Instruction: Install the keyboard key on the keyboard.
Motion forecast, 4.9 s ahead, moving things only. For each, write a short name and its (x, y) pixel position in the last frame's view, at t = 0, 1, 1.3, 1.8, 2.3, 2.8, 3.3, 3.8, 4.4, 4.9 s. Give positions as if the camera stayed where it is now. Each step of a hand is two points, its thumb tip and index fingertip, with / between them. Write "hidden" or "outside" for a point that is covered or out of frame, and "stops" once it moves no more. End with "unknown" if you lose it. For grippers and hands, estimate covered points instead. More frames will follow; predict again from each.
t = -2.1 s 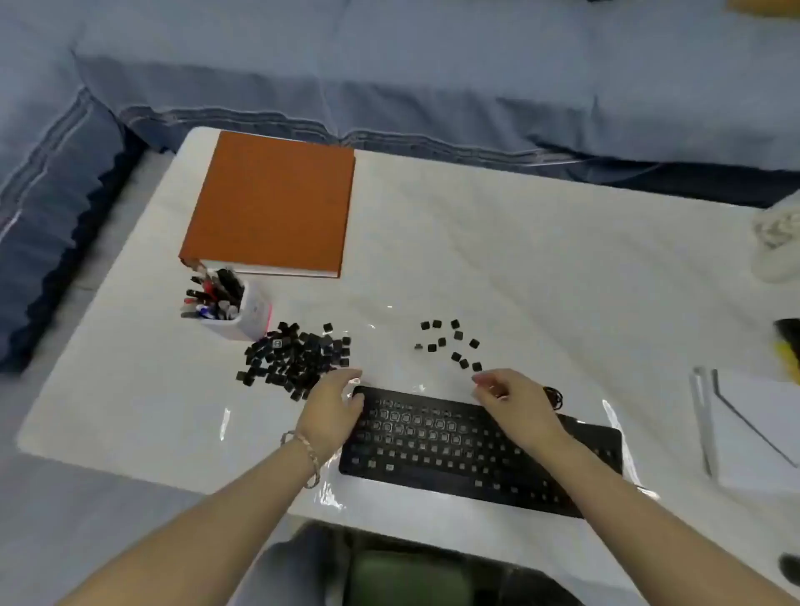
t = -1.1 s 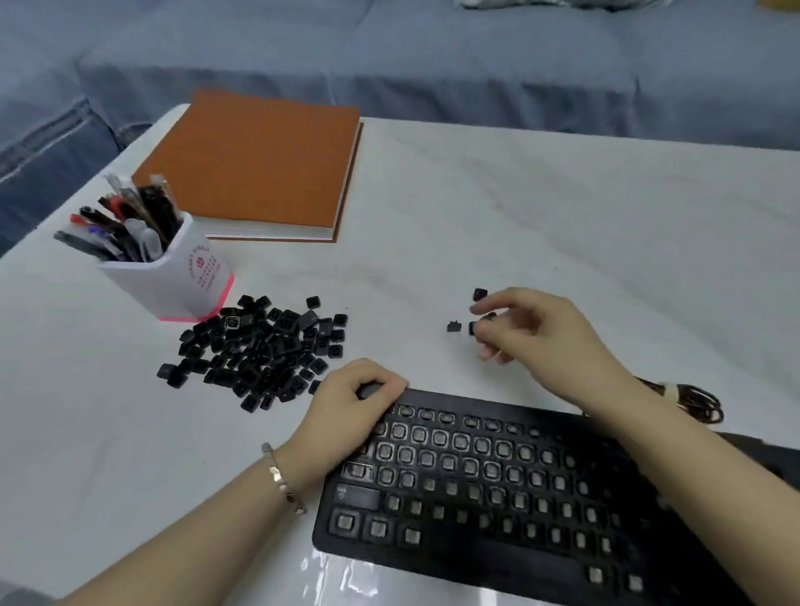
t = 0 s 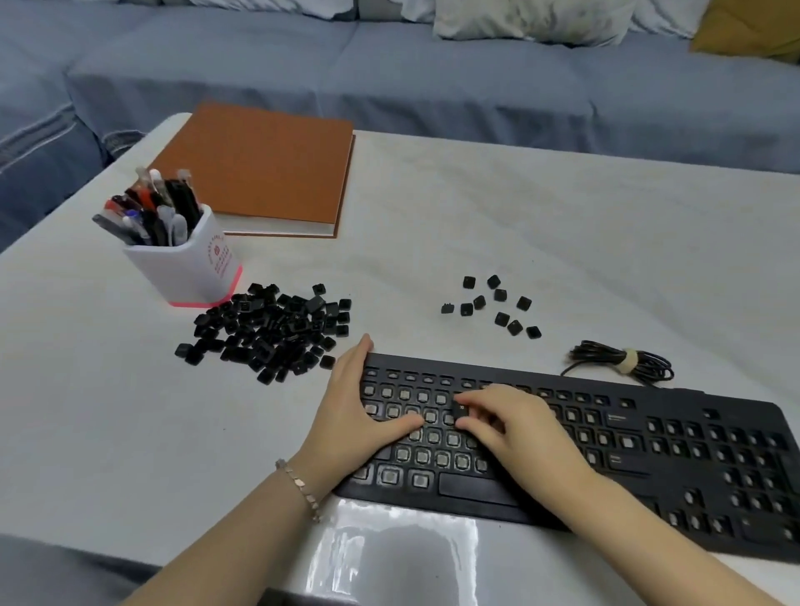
black keycap: (469, 282) (469, 282) (469, 282) (469, 282) (469, 282) (469, 282) (469, 282) (467, 286) (465, 296) (463, 307)
left hand: (422, 417)/(368, 330) (414, 423)/(373, 348) (413, 423)/(375, 348) (412, 423)/(368, 349) (413, 421)/(369, 346) (414, 423)/(370, 346) (415, 423)/(373, 348) (414, 422)/(376, 351) (414, 422)/(381, 353) (414, 422)/(371, 349)
right hand: (450, 415)/(442, 394) (444, 421)/(444, 406) (436, 417)/(439, 401) (445, 428)/(442, 405) (452, 437)/(449, 415) (444, 420)/(449, 409) (442, 406)/(445, 407) (475, 280)/(464, 273) (454, 287)/(437, 288) (460, 306)/(455, 295)

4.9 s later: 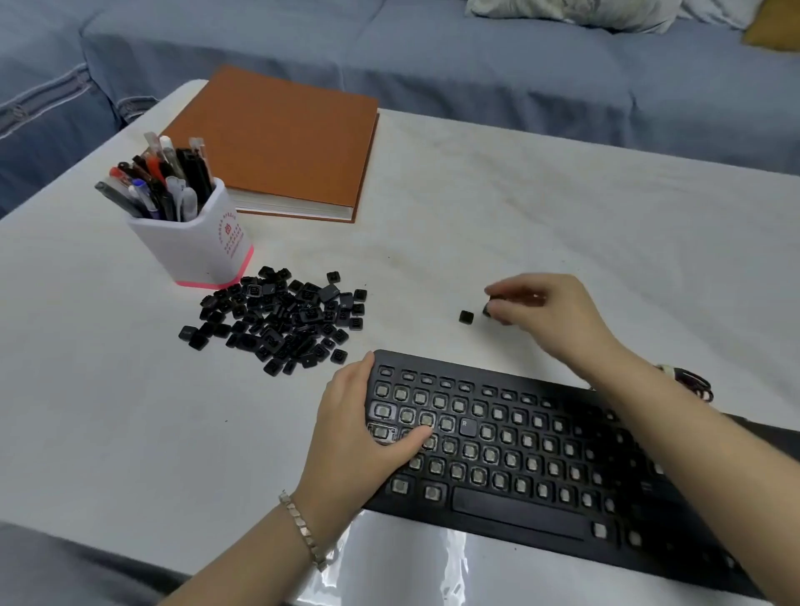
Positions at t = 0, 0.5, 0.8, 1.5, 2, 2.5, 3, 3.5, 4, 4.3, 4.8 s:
black keycap: (490, 309) (530, 416) (515, 432) (491, 430) stops
black keycap: (466, 317) (466, 317) (466, 317) (466, 317) (466, 317) (466, 317) (482, 325) (525, 440) (509, 458) (507, 455) (511, 445)
right hand: (487, 307)/(482, 295) (513, 434)/(520, 403) (489, 449)/(500, 426) (461, 442)/(484, 426) (478, 447)/(501, 432) (484, 325)/(478, 305) (485, 321)/(474, 312) (500, 449)/(503, 416) (482, 466)/(498, 453) (486, 466)/(490, 440) (497, 458)/(486, 428)

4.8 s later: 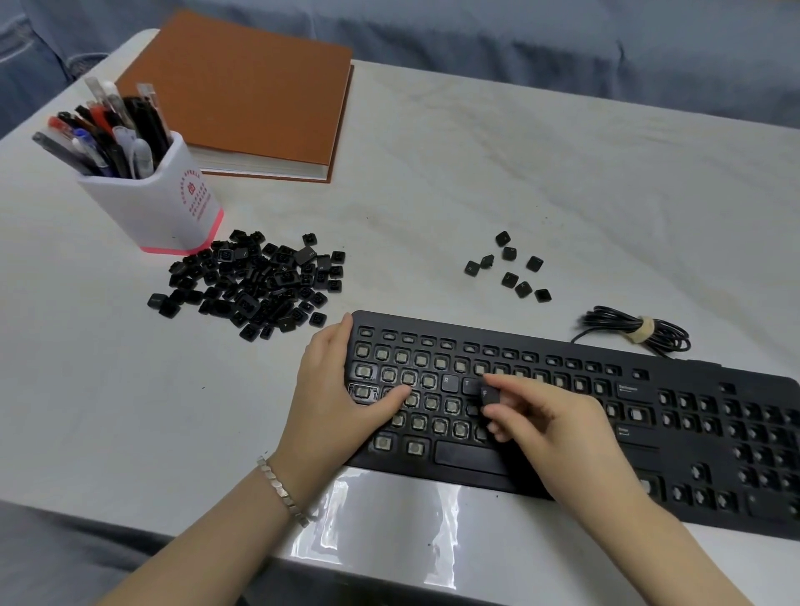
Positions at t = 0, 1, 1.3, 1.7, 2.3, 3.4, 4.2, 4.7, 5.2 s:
black keycap: (490, 395) (462, 404) (454, 406) (454, 405) hidden (453, 406) stops
black keycap: (471, 267) (471, 267) (471, 267) (471, 267) (471, 267) (479, 261) (541, 369) (531, 380) (505, 397)
black keycap: (486, 261) (486, 261) (486, 261) (486, 261) (486, 261) hidden (561, 396) hidden hidden
left hand: (406, 389)/(359, 306) (406, 387)/(366, 305) (406, 388)/(362, 303) (406, 388)/(359, 304) (418, 379)/(407, 317) stops
right hand: (478, 412)/(467, 383) (456, 410)/(451, 396) (464, 416)/(457, 402) (459, 410)/(452, 398) (462, 414)/(457, 400) (470, 267)/(469, 256) (542, 360)/(522, 358) (534, 403)/(516, 370) (491, 409)/(497, 388)

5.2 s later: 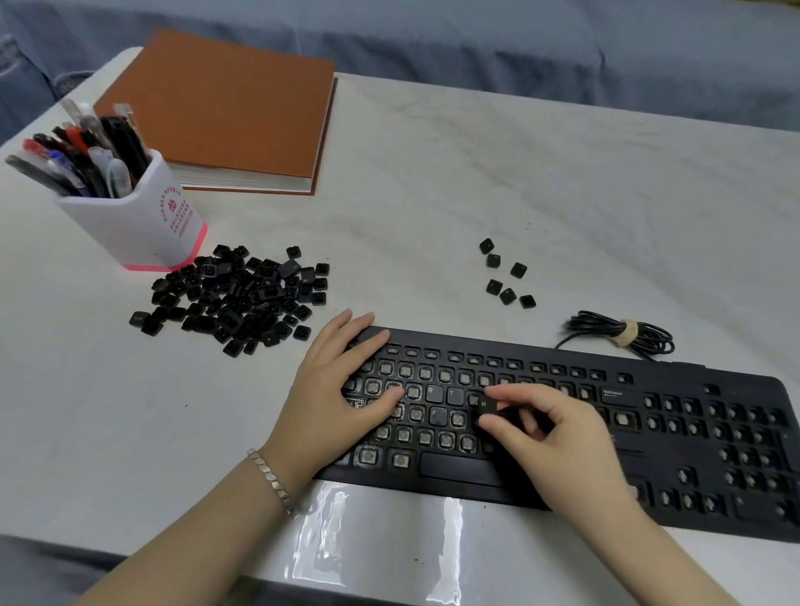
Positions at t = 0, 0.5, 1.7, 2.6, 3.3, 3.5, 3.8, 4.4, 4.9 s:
black keycap: (488, 406) (461, 418) stops
black keycap: hidden hidden hidden hidden hidden hidden (537, 395) (505, 405) (502, 405)
right hand: (475, 419)/(479, 398) (467, 436)/(465, 417) (464, 433)/(461, 415) (459, 432)/(455, 412) (471, 425)/(467, 421) (462, 428)/(470, 413) (523, 404)/(495, 368) (507, 414)/(498, 389) (500, 417)/(491, 393)

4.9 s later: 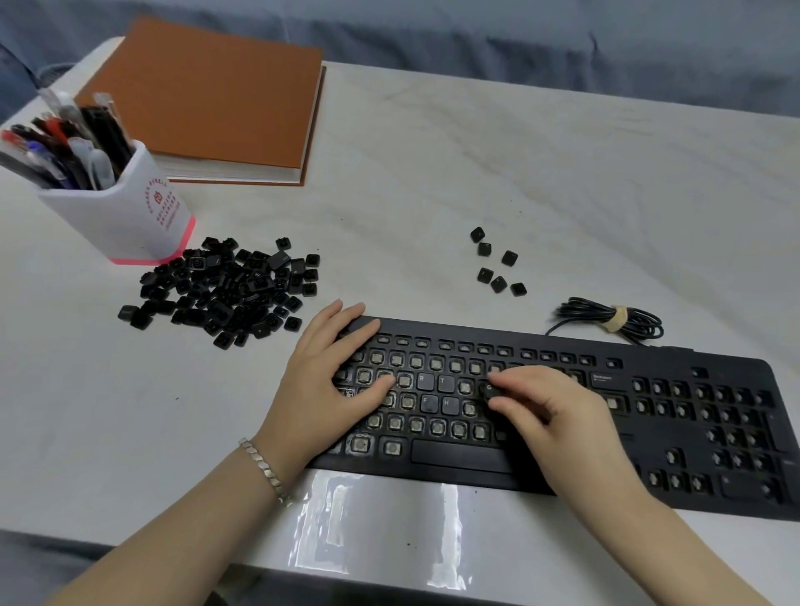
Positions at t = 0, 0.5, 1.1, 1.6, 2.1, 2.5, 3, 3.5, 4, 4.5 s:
black keycap: (492, 391) (474, 406) stops
black keycap: (478, 234) (478, 234) (478, 234) (478, 234) (479, 238) (495, 220) (517, 345) (507, 369) (506, 373) (520, 365)
black keycap: (484, 249) (484, 249) (484, 249) (484, 249) (493, 241) (502, 233) (565, 353) (554, 371) hidden hidden
left hand: (390, 375)/(383, 317) (390, 374)/(382, 317) (389, 376)/(383, 318) (395, 357)/(387, 318) (396, 358)/(389, 318) (398, 356)/(390, 316) (398, 355)/(391, 318) (399, 356)/(390, 319) (398, 356)/(390, 321) (394, 359)/(388, 318)
right hand: (491, 403)/(482, 379) (468, 421)/(461, 394) (476, 416)/(464, 390) (468, 357)/(461, 350) (479, 243)/(468, 233) (488, 222)/(487, 219) (505, 361)/(506, 334) (486, 387)/(497, 362) (509, 390)/(490, 360) (499, 375)/(502, 353)

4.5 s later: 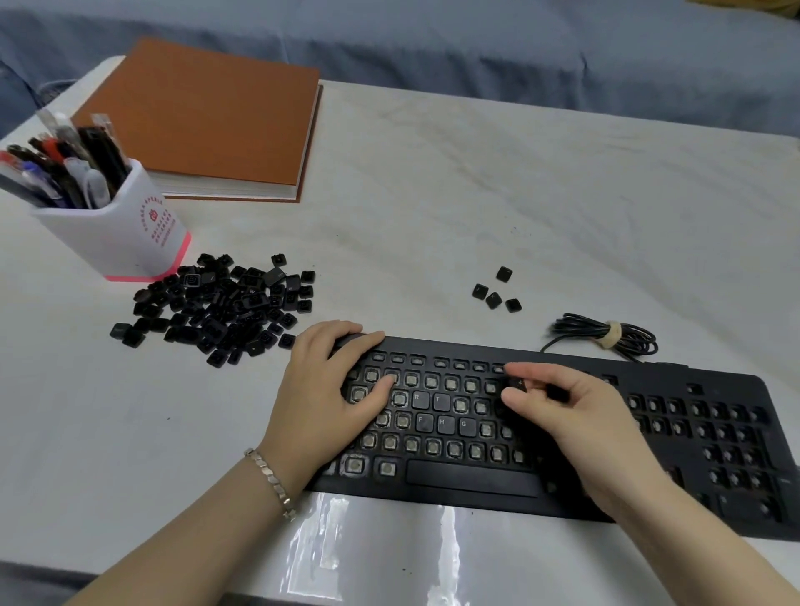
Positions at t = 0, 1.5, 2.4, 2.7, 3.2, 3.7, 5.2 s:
black keycap: (515, 384) hidden (462, 403) (463, 403) (463, 404) (463, 405) hidden
black keycap: hidden (571, 399) hidden hidden hidden (544, 395) hidden
left hand: (388, 377)/(383, 336) (471, 385)/(425, 320) (447, 380)/(453, 367) (470, 396)/(454, 365) (466, 391)/(448, 350) (452, 376)/(454, 351) (497, 399)/(455, 331)
right hand: (494, 393)/(497, 372) (500, 414)/(507, 366) (456, 403)/(454, 379) (452, 404)/(448, 377) (537, 394)/(530, 381) (529, 408)/(548, 377) (489, 420)/(482, 368)

